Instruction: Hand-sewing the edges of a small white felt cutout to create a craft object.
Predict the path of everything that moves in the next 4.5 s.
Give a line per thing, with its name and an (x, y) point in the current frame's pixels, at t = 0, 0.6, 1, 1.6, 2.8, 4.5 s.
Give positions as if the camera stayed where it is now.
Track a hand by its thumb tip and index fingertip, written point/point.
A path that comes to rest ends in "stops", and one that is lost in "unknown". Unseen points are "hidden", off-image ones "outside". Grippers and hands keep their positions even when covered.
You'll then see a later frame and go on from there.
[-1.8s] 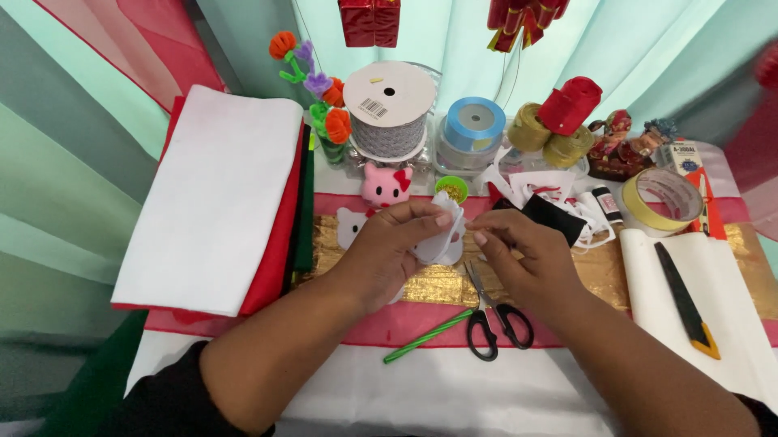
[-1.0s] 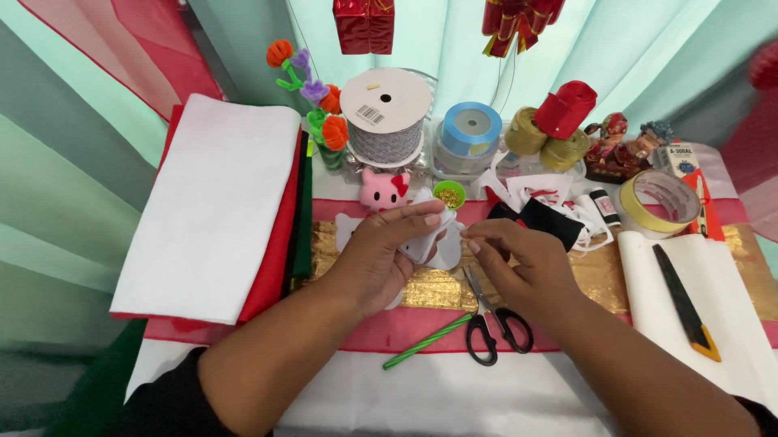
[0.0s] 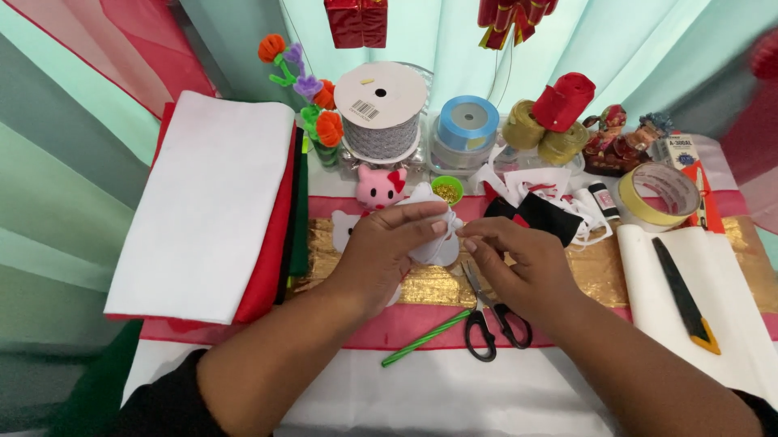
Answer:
white felt cutout: (432, 221) (430, 224) (428, 219) (426, 218) (412, 202) (429, 210)
sewing needle with white thread: (457, 233) (460, 229) (458, 230) (454, 213) (726, 107) hidden
left hand: (448, 228)/(448, 205) (442, 221)/(446, 202) (446, 227)/(451, 207) (439, 226)/(443, 207) (417, 213)/(435, 194) (434, 223)/(442, 189)
right hand: (473, 234)/(456, 226) (476, 231)/(460, 232) (472, 235)/(460, 241) (466, 233)/(472, 204) (701, 122)/(705, 113) outside

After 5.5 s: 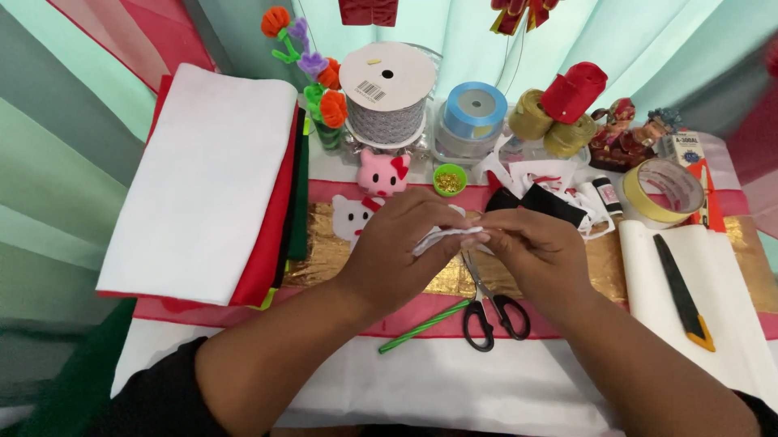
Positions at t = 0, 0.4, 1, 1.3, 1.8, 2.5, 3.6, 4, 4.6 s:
white felt cutout: (445, 235) (446, 233) (449, 251) (447, 250) (440, 243) (445, 243) (449, 234) (445, 234) (441, 235)
sewing needle with white thread: hidden (483, 221) (482, 216) (487, 217) (493, 214) (465, 226) stops
left hand: (471, 239)/(473, 224) (462, 231)/(464, 225) (456, 218)/(461, 217) (460, 225)/(459, 216) (443, 213)/(448, 205) (448, 222)/(450, 211) (452, 226)/(455, 215) (452, 226)/(455, 216) (447, 228)/(457, 222)
right hand: (482, 233)/(473, 223) (495, 223)/(491, 220) (491, 216)/(489, 209) (497, 222)/(494, 211) (516, 226)/(504, 217) (479, 231)/(463, 226) (479, 242)/(462, 234) stops

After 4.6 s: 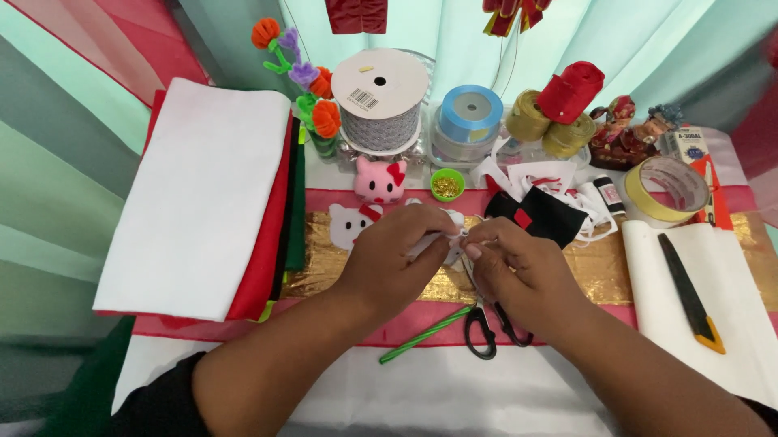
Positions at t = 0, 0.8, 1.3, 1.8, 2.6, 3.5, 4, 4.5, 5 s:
white felt cutout: (438, 245) (453, 252) (443, 245) (450, 247) (434, 242) (429, 254) (429, 249) (433, 247) (449, 239)
sewing needle with white thread: (462, 237) (467, 238) (459, 229) (465, 238) (445, 226) (439, 214) (439, 211) (437, 208) (553, 181)
left hand: (443, 237)/(454, 231) (456, 239)/(463, 242) (444, 226)/(449, 231) (450, 235)/(457, 240) (435, 224)/(446, 220) (432, 214)/(441, 220) (429, 212)/(440, 214) (421, 204)/(433, 207) (432, 215)/(435, 198)
right hand: (477, 250)/(458, 249) (475, 245)/(466, 255) (484, 247)/(460, 235) (477, 249)/(463, 246) (473, 244)/(452, 234) (527, 205)/(528, 189) (541, 198)/(541, 187) (484, 238)/(482, 232) (552, 180)/(554, 175)

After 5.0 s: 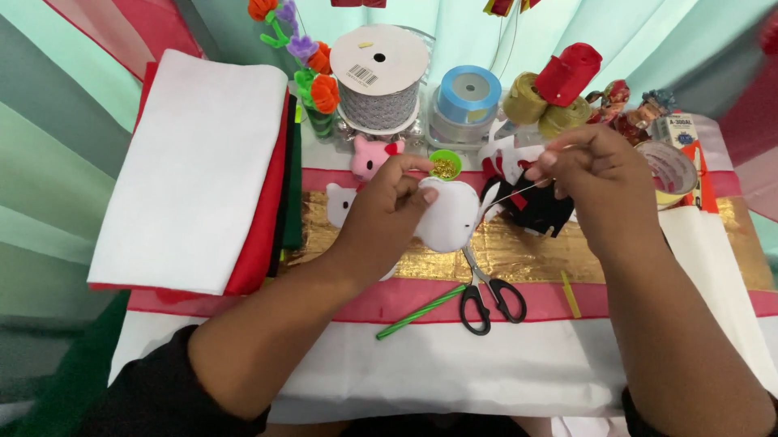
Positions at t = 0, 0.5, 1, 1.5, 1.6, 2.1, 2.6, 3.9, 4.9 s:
white felt cutout: (446, 215) (443, 215) (451, 226) (445, 221) (447, 217) (456, 213) (439, 212) (440, 216) (461, 228)
sewing needle with white thread: (550, 158) (685, 106) (480, 200) (468, 210) (469, 212) (479, 206) (462, 210) (461, 216) (471, 220)
left hand: (429, 191)/(433, 174) (433, 195)/(439, 196) (445, 206)/(453, 192) (447, 199)/(458, 201) (444, 195)/(455, 200) (450, 204)/(459, 203) (449, 208)/(449, 203) (455, 214)/(456, 205) (460, 222)/(469, 212)
right hand: (548, 157)/(551, 152) (665, 119)/(655, 132) (492, 206)/(484, 210) (473, 216)/(466, 224) (474, 216)/(464, 225) (479, 208)/(468, 216) (484, 214)/(460, 210) (484, 228)/(461, 229) (478, 217)/(475, 215)

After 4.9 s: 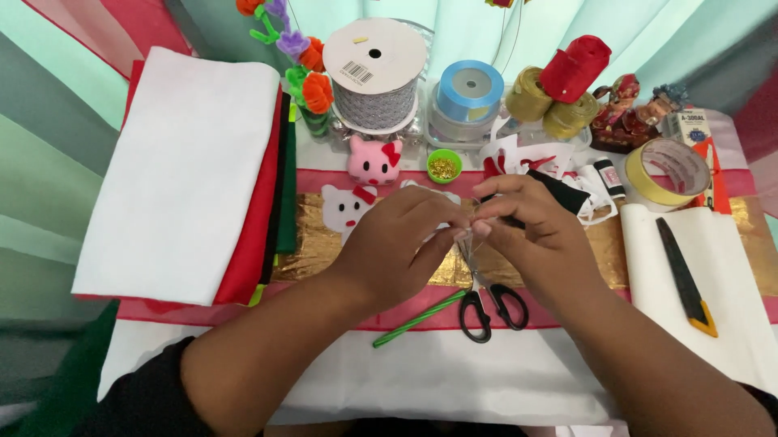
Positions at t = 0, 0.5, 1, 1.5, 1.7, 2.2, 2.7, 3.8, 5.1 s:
white felt cutout: (459, 235) (474, 255) (464, 244) (424, 212) (430, 223) (439, 248) (452, 269) (447, 272) (449, 280)
sewing needle with white thread: (470, 226) (518, 185) (484, 209) (483, 228) (535, 201) (586, 175) (483, 217) (753, 97) outside
left hand: (459, 230)/(468, 218) (459, 242)/(470, 240) (447, 226)/(460, 228) (398, 178)/(409, 186) (405, 193)/(421, 195) (431, 215)/(446, 211) (453, 227)/(463, 232) (443, 231)/(454, 234) (454, 239)/(463, 231)
right hand: (478, 223)/(475, 220) (551, 171)/(544, 174) (486, 225)/(467, 197) (497, 227)/(494, 235) (566, 190)/(555, 214) (597, 193)/(603, 181) (504, 203)/(494, 208) (776, 99)/(747, 95) outside

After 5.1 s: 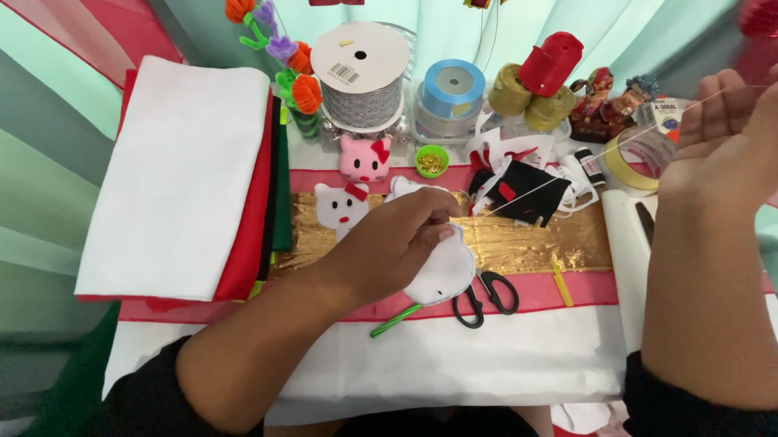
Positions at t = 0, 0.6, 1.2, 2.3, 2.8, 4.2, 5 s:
white felt cutout: (442, 267) (447, 258) (443, 247) (410, 197) (416, 204) (427, 217) (429, 222)
sewing needle with white thread: (760, 85) (668, 101) (469, 222) (454, 196) (447, 221) (451, 213) (456, 214)
left hand: (445, 228)/(453, 220) (439, 225)/(456, 212) (437, 211)/(439, 207) (432, 196)/(432, 195) (432, 201)/(436, 186) (437, 215)/(445, 207) (444, 217)/(451, 206)
right hand: (771, 91)/(743, 79) (682, 85)/(664, 80) (474, 226)/(451, 228) (475, 199)/(453, 195) (468, 219)/(453, 223) (468, 220)/(451, 223) (463, 223)/(459, 234)

